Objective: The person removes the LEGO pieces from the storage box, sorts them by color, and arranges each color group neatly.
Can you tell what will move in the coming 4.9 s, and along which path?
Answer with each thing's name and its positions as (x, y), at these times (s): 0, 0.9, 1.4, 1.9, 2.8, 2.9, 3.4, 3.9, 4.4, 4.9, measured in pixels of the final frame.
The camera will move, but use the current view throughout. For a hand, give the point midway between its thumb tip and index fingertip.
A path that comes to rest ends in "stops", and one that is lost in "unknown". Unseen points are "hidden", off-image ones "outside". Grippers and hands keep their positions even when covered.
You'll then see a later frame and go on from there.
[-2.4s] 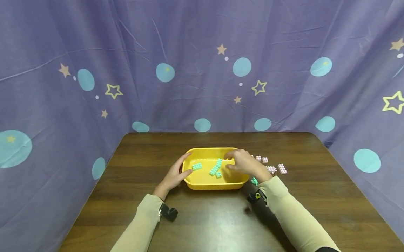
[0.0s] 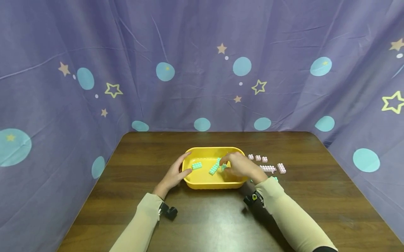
small square green brick: (223, 167) (240, 158) (255, 158) (269, 163) (282, 178) stops
right hand: (217, 167) (234, 159) (249, 159) (264, 163) (276, 177) (276, 179) (276, 180) (276, 180) (277, 179) (273, 165)

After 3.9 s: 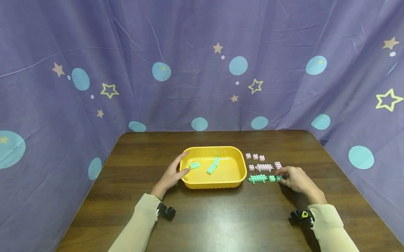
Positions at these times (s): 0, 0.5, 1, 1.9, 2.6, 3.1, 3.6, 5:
long green brick: (211, 169) (211, 169) (211, 169) (211, 169) (211, 169) (210, 169) (211, 168) (230, 153)
right hand: (273, 179) (274, 177) (270, 164) (213, 155) (203, 169) (204, 173) (203, 172) (222, 155)

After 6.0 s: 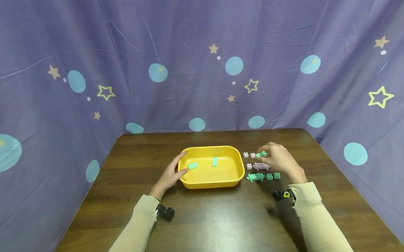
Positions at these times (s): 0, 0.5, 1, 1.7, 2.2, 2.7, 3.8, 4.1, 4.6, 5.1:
long green brick: (261, 155) (282, 165) (287, 177) (286, 182) stops
right hand: (253, 156) (274, 165) (278, 178) (277, 183) (277, 184) (277, 183) (222, 152) (212, 155) (207, 162) (208, 162)

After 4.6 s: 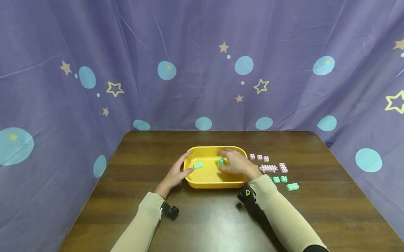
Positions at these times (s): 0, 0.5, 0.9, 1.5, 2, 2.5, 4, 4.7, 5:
rectangular green brick: (221, 162) (221, 162) (221, 162) (221, 161) (224, 156) (234, 154) (266, 177) (274, 187) (274, 188)
right hand: (214, 162) (214, 163) (216, 163) (216, 161) (218, 155) (227, 154) (259, 177) (267, 187) (267, 188)

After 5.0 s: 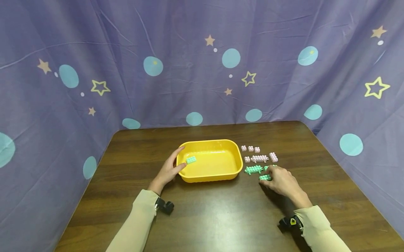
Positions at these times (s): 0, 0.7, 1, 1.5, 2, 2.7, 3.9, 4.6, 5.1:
right hand: (258, 178) (258, 180) (257, 179) (258, 176) (238, 154) (199, 147) (183, 159) stops

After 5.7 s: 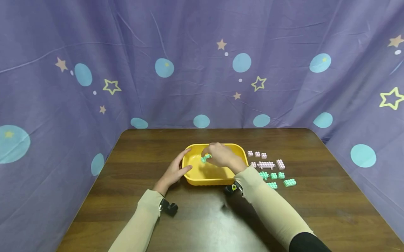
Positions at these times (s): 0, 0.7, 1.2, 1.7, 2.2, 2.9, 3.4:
rectangular green brick: (206, 158) (227, 154) (243, 159) (255, 167) (261, 179) (258, 188) (258, 188)
right hand: (199, 159) (219, 156) (236, 160) (247, 168) (254, 181) (252, 189) (252, 189)

